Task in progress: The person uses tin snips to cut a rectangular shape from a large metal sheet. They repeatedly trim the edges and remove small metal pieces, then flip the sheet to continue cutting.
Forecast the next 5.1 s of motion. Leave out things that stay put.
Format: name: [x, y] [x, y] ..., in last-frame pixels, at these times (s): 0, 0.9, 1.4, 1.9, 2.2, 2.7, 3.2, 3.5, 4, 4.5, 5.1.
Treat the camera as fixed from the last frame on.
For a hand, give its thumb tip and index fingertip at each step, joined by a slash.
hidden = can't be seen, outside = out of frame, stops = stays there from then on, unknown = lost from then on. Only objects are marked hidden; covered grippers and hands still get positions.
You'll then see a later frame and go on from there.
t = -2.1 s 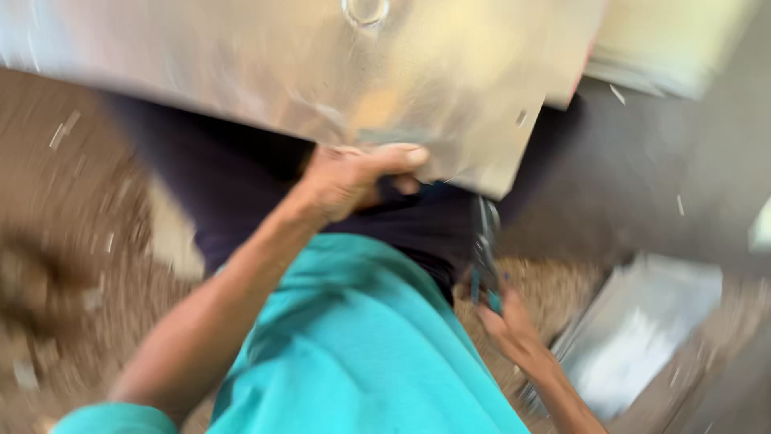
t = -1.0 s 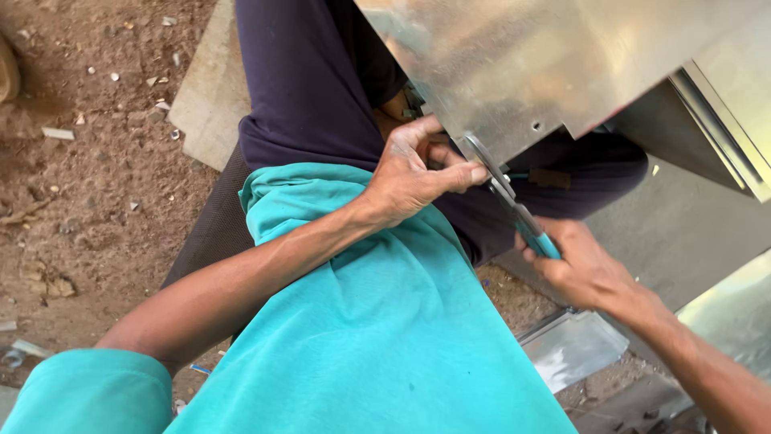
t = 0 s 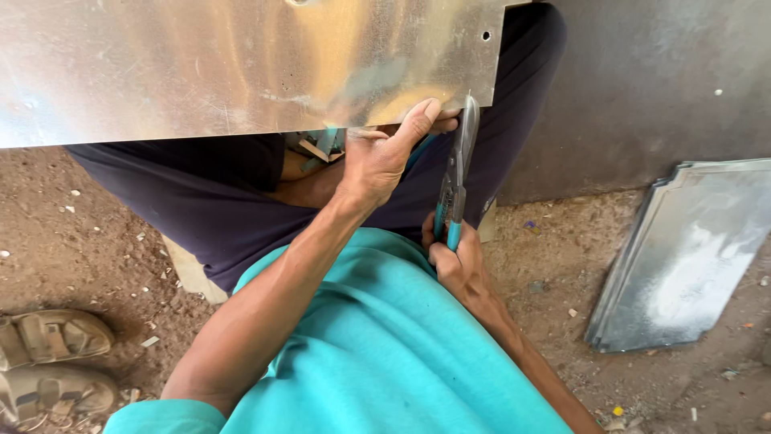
tin snips with teal handles: [457, 178] [427, 165] [459, 160] [464, 144] [485, 160] [497, 154] [475, 143] [409, 201] [310, 145] [325, 112] [345, 122]
large metal sheet with notched corners: [259, 66] [270, 82] [299, 76] [239, 87] [274, 65] [287, 60] [297, 56] [181, 110] [155, 135] [166, 131] [143, 133]
left hand: [426, 120]/[435, 111] [310, 116]/[339, 109] [348, 117]/[356, 103] [449, 101]/[454, 91] [420, 84]/[428, 88] [446, 118]/[419, 125] outside [178, 154]/[184, 141] [208, 147]/[240, 139] [200, 139]/[224, 120] [313, 84]/[328, 73]
right hand: [438, 250]/[431, 240] [476, 229]/[459, 212] [503, 218]/[501, 215] [419, 225]/[416, 217] [505, 209]/[513, 201] [484, 217]/[482, 213] [494, 199]/[498, 200] [441, 234]/[438, 232] [405, 187]/[383, 174] [421, 139]/[421, 138] [359, 213]/[358, 207]

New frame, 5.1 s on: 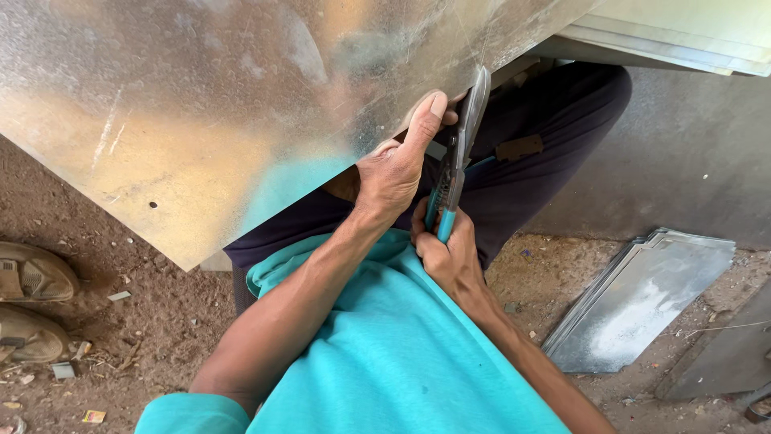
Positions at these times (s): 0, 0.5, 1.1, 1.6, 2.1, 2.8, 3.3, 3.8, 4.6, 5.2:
tin snips with teal handles: [459, 159] [466, 198] [463, 254] [463, 254] [463, 254] [463, 254] [463, 254] [463, 254] [463, 254] [465, 282]
large metal sheet with notched corners: [241, 96] [217, 90] [261, 81] [264, 79] [254, 78] [419, 76] [389, 44] [389, 34] [397, 34] [433, 48]
small brown rectangular template: [519, 148] [519, 148] [519, 148] [498, 137] [479, 128] [550, 166] [565, 154] [585, 137] [512, 178] [479, 196]
left hand: [434, 112]/[440, 103] [447, 76]/[446, 95] [443, 85]/[435, 95] [449, 123]/[436, 91] [102, 161]/[87, 155] [410, 158]/[403, 171] [452, 144]/[448, 141] [450, 148]/[443, 161] [442, 160]/[435, 169] [515, 181]/[509, 178]
right hand: [423, 238]/[419, 230] [490, 245]/[499, 231] [456, 169]/[450, 160] [458, 171]/[442, 152] [467, 138]/[478, 108] [544, 176]/[558, 168] [563, 129]/[544, 128] [568, 169]/[561, 150] [483, 237]/[478, 221] [472, 317]/[475, 299]

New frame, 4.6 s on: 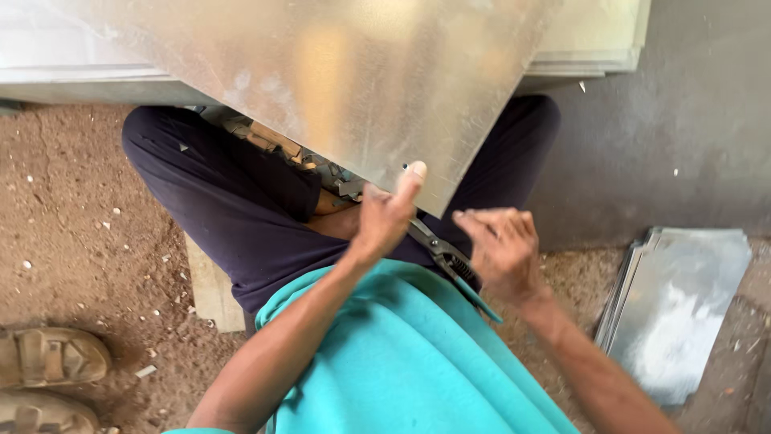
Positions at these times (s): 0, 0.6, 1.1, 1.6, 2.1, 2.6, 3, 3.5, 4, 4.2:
tin snips with teal handles: [451, 260] [476, 287] [527, 242] [521, 241] [435, 234] [356, 221] [350, 212] [369, 205] [401, 214] [441, 204]
large metal sheet with notched corners: [355, 78] [386, 82] [419, 105] [414, 115] [339, 83] [296, 87] [301, 84] [330, 69] [291, 62] [291, 62]
small brown rectangular template: [490, 177] [469, 202] stops
small rectangular metal offcut: hidden hidden hidden hidden hidden [275, 196] [286, 196] [317, 185] [251, 199] hidden
left hand: [416, 174]/[414, 184] [488, 179]/[485, 178] [531, 186]/[525, 185] [535, 179]/[532, 177] [264, 162]/[262, 157] [273, 206]/[278, 204] [286, 207]/[293, 209] [325, 203]/[326, 207] [273, 186]/[262, 177] [309, 202]/[293, 172]
right hand: [468, 236]/[459, 222] [490, 320]/[490, 302] [520, 302]/[499, 275] [507, 294]/[495, 286] [470, 285]/[451, 267] [394, 274]/[377, 260] [389, 263]/[378, 256] [391, 238]/[395, 236] [432, 249]/[431, 248] [462, 241]/[456, 242]

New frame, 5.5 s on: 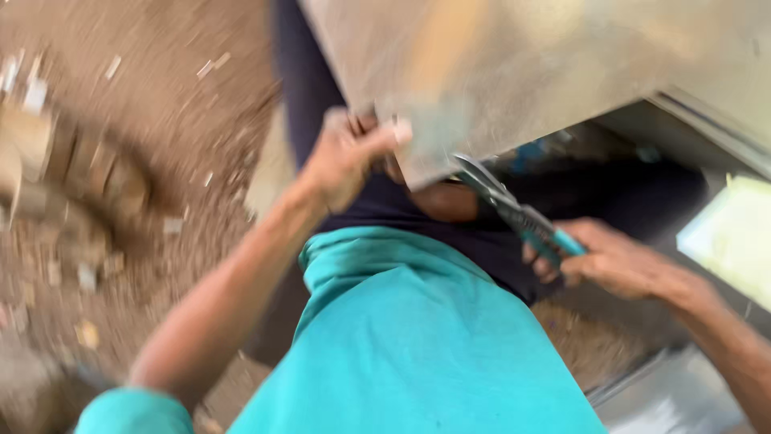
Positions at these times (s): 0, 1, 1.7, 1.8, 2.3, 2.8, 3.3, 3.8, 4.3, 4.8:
tin snips with teal handles: [516, 212] [580, 295] [489, 233] [510, 225] [486, 172] [491, 161] [450, 188] [470, 167] [488, 167] [439, 183]
large metal sheet with notched corners: [494, 66] [566, 150] [459, 78] [461, 67] [454, 52] [451, 55] [447, 64] [458, 65] [461, 63] [450, 72]
left hand: [410, 132]/[408, 133] [620, 251]/[618, 250] [445, 150]/[426, 132] [429, 154]/[417, 139] [394, 123]/[403, 120] [393, 123]/[405, 120] [401, 125]/[403, 117] [391, 123]/[391, 110] [400, 125]/[400, 117] [403, 126]/[402, 118]
right hand: [552, 266]/[532, 262] [533, 324]/[529, 308] [511, 294]/[507, 287] [512, 282]/[505, 271] [530, 239]/[509, 217] [538, 222]/[525, 208] [458, 265]/[448, 242] [499, 231]/[483, 210] [520, 227]/[513, 224] [434, 241]/[432, 233]

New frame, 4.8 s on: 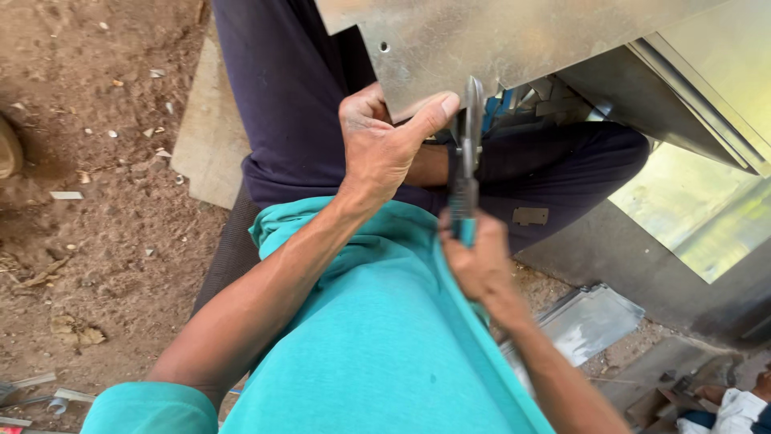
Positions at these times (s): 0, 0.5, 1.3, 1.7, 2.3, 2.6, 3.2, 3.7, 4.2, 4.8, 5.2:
tin snips with teal handles: [466, 169] [455, 179] [461, 239] [512, 290] stops
large metal sheet with notched corners: [494, 43] [529, 45] outside outside outside hidden hidden hidden hidden hidden hidden
large creased metal sheet: [699, 211] [699, 211] [699, 211] [699, 211] [699, 211] [699, 211] [699, 211] [672, 205] [686, 229] [655, 282] [707, 302]
left hand: [446, 103]/[441, 92] [411, 111]/[407, 91] [365, 24]/[378, 7] [673, 28]/outside outside unknown
right hand: [449, 228]/[444, 219] [459, 254]/[445, 233] [475, 275]/[485, 242] [544, 266]/[537, 229] outside outside outside [567, 208]/[559, 208] [604, 244]/[601, 240] [543, 327]/[540, 327] [530, 306]/[525, 304]

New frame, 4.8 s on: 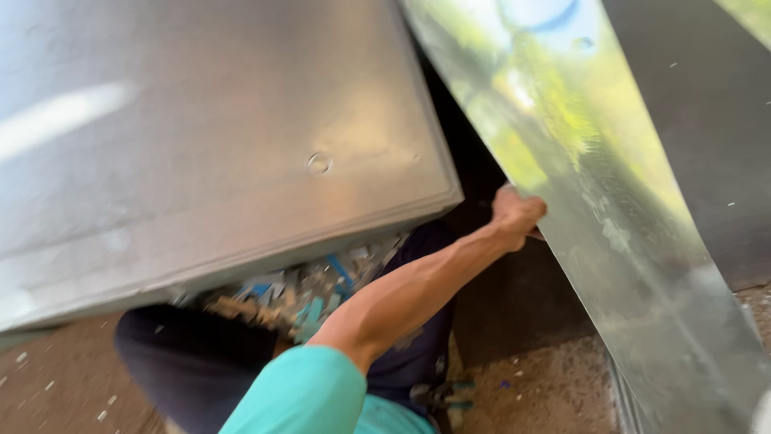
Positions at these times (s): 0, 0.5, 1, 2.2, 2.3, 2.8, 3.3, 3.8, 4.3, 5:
tin snips with teal handles: [441, 395] [441, 395] [441, 395] [441, 395] [441, 395] [441, 395] [441, 395] [441, 395] [473, 345] [288, 340]
large creased metal sheet: [596, 199] [570, 187] [263, 172] [271, 206] [271, 206] [271, 206] [271, 206] [271, 206] [274, 240] [175, 311]
small brown rectangular template: [317, 328] [317, 328] [317, 328] [461, 236] [454, 245] [498, 221] [452, 268] [447, 279] [400, 285] [336, 295]
left hand: [544, 197]/[541, 187] [514, 168]/[492, 79] [251, 287]/[254, 293] [364, 244]/[400, 212] [360, 246]/[397, 212] [364, 255]/[399, 216] [374, 264]/[410, 218] [405, 286]/[410, 262] [333, 254]/[333, 238] [228, 355]/[241, 340]
right hand: [645, 342]/[646, 346] [608, 332]/[605, 335] [553, 259]/[552, 261] [465, 254]/[471, 246] [462, 251]/[468, 239] [503, 237]/[503, 232] [430, 258]/[436, 247] [446, 283]/[452, 265] [490, 368]/[487, 335] [356, 363]/[350, 348]

